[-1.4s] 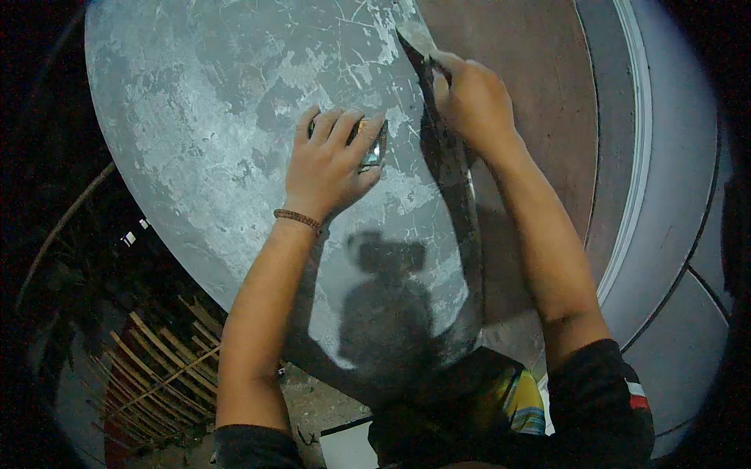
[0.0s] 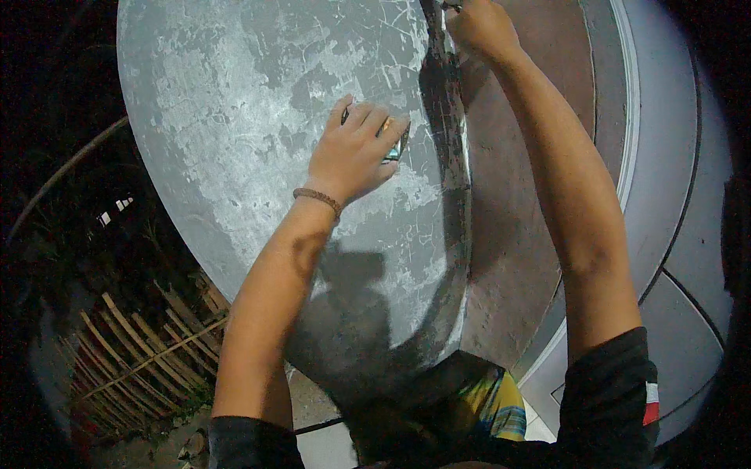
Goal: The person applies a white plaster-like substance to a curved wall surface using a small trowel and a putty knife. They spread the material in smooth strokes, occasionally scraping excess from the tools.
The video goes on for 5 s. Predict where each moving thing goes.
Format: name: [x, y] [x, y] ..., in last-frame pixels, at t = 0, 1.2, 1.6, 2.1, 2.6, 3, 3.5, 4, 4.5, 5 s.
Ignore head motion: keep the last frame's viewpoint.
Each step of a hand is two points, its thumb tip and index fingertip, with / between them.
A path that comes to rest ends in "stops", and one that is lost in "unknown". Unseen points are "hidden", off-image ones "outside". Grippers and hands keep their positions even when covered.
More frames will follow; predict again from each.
metal putty knife: [449, 6] [442, 78] [443, 83] [433, 21] [458, 354] [469, 366] [451, 370] [449, 367] [452, 362] [474, 336]
small shiny printed packet: [393, 141] [394, 139] [392, 139] [393, 142] [377, 248] [338, 263] [266, 255] [255, 271] [295, 251] [425, 332]
left hand: [392, 160]/[405, 119] [390, 161]/[407, 117] [391, 159]/[404, 118] [389, 157]/[404, 112] [370, 257]/[380, 227] [337, 278]/[341, 254] [276, 266]/[259, 246] [259, 270]/[248, 247] [299, 261]/[296, 240] [426, 348]/[427, 332]
right hand: [456, 32]/[453, 21] [462, 110]/[455, 89] [461, 109]/[452, 90] [442, 44]/[434, 31] [465, 369]/[463, 353] [472, 382]/[473, 373] [461, 380]/[459, 371] [464, 376]/[461, 369] [466, 375]/[459, 365] [484, 355]/[484, 335]

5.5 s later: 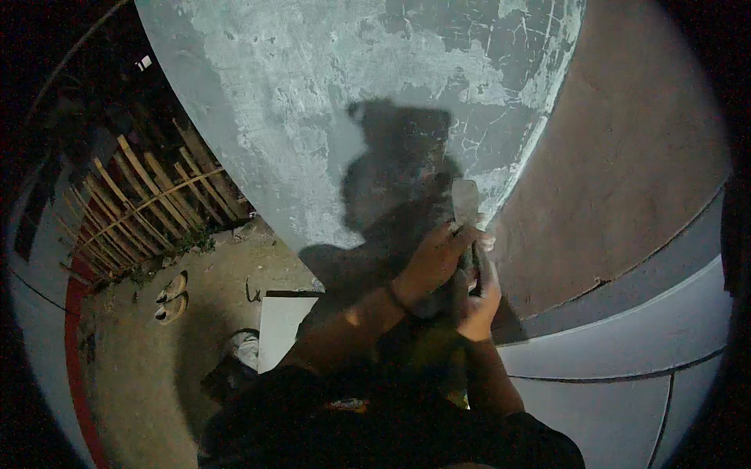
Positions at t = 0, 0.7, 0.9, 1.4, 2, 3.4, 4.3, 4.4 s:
metal putty knife: [467, 220] [440, 144] [437, 145] [425, 150] [432, 134] [413, 167] [413, 162] [410, 169]
left hand: [468, 238]/[480, 233] [442, 151]/[461, 163] [441, 151]/[452, 169] [437, 158]/[444, 173] [435, 154]/[444, 164] [425, 170]/[437, 171] [428, 166]/[440, 172] [424, 171]/[436, 176]
right hand: [456, 269]/[474, 242] [432, 217]/[451, 185] [421, 211]/[443, 185] [411, 217]/[430, 186] [411, 212]/[427, 183] [401, 219]/[416, 193] [406, 222]/[419, 195] [402, 226]/[414, 197]

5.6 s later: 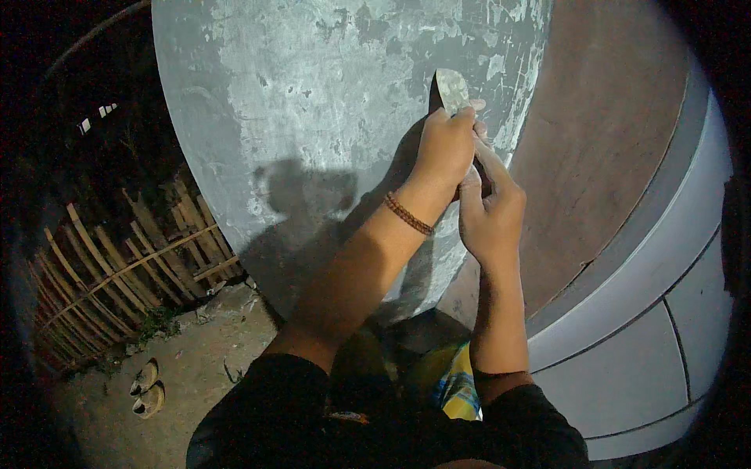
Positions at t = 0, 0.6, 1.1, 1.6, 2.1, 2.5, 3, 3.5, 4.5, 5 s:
metal putty knife: [456, 102] [448, 129] [440, 125] [432, 127] [420, 109] [422, 96] [425, 83] [422, 99] [418, 135] [416, 134]
left hand: [469, 112]/[479, 123] [468, 129]/[478, 142] [454, 127]/[466, 142] [447, 133]/[458, 145] [432, 124]/[442, 135] [435, 108]/[446, 121] [438, 97]/[449, 111] [442, 102]/[454, 114] [431, 137]/[441, 148] [428, 135]/[442, 149]
right hand: [467, 180]/[473, 141] [463, 188]/[464, 154] [447, 190]/[453, 149] [442, 197]/[448, 160] [438, 194]/[440, 156] [438, 178]/[442, 139] [438, 168]/[441, 132] [445, 168]/[443, 131] [432, 198]/[435, 159] [431, 196]/[434, 160]

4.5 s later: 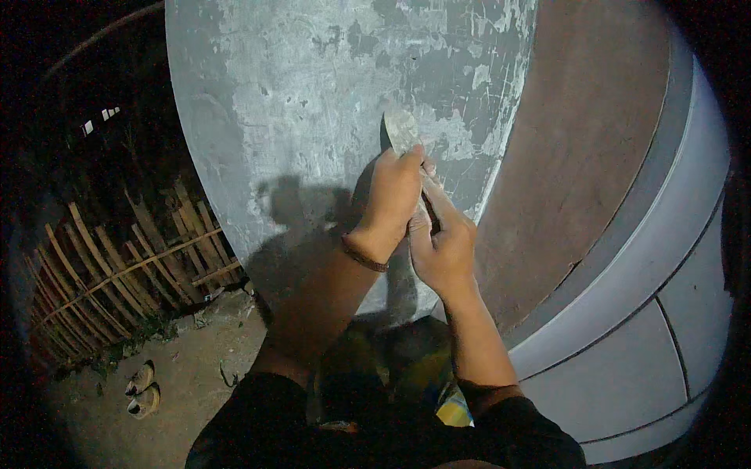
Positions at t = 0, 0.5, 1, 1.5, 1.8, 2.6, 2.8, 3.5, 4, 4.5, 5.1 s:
metal putty knife: [407, 142] [406, 141] [412, 122] [418, 108] [413, 122] [411, 120] [419, 86] [418, 81] [423, 64] [401, 82] [391, 101]
left hand: [420, 143]/[430, 154] [417, 142]/[431, 155] [426, 123]/[439, 134] [433, 115]/[442, 131] [429, 121]/[440, 135] [423, 118]/[435, 130] [430, 91]/[444, 101] [434, 84]/[443, 93] [439, 71]/[450, 73] [416, 89]/[429, 98] [408, 102]/[420, 109]
right hand: [420, 200]/[423, 164] [420, 198]/[422, 165] [428, 185]/[430, 155] [435, 182]/[434, 149] [432, 185]/[432, 152] [429, 183]/[429, 152] [435, 163]/[435, 131] [438, 142]/[440, 111] [447, 134]/[445, 101] [421, 160]/[421, 125] [411, 163]/[410, 129]

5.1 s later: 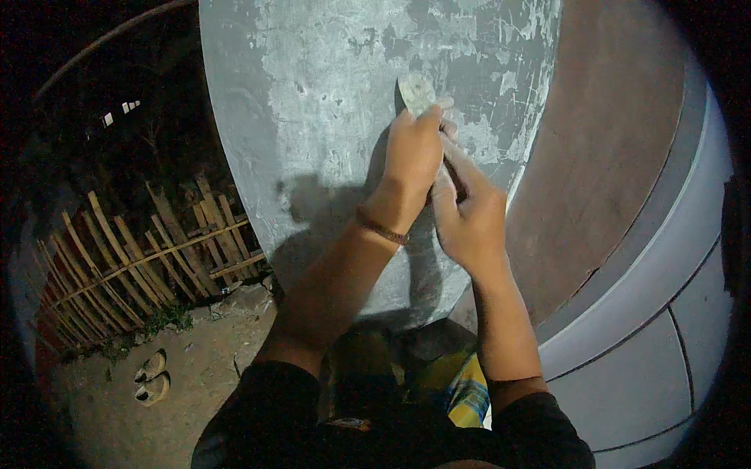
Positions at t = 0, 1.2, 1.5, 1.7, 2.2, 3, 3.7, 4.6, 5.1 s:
metal putty knife: [421, 104] [418, 104] [424, 134] [427, 139] [437, 128] [432, 122] [432, 116] [432, 136] [439, 109]
left hand: [438, 106]/[449, 113] [434, 102]/[446, 107] [434, 136]/[439, 150] [434, 143]/[443, 160] [444, 136]/[450, 153] [441, 138]/[446, 143] [433, 128]/[444, 144] [437, 126]/[444, 139] [451, 109]/[458, 117]
right hand: [440, 166]/[440, 132] [437, 171]/[437, 138] [437, 196]/[442, 160] [437, 215]/[442, 177] [440, 215]/[447, 186] [430, 212]/[433, 200] [435, 205]/[440, 181] [434, 202]/[442, 182] [445, 185]/[452, 149]

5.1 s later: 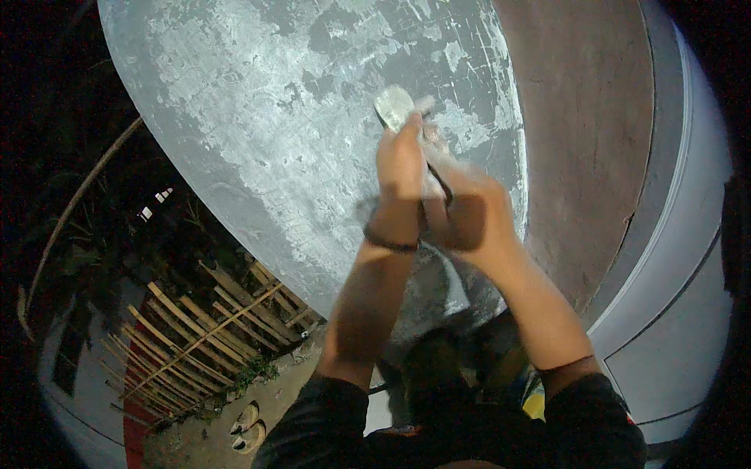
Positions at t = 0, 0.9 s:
metal putty knife: [399, 116] [432, 201]
left hand: [413, 110]/[427, 113] [447, 201]/[461, 214]
right hand: [432, 189]/[427, 149] [453, 262]/[450, 232]

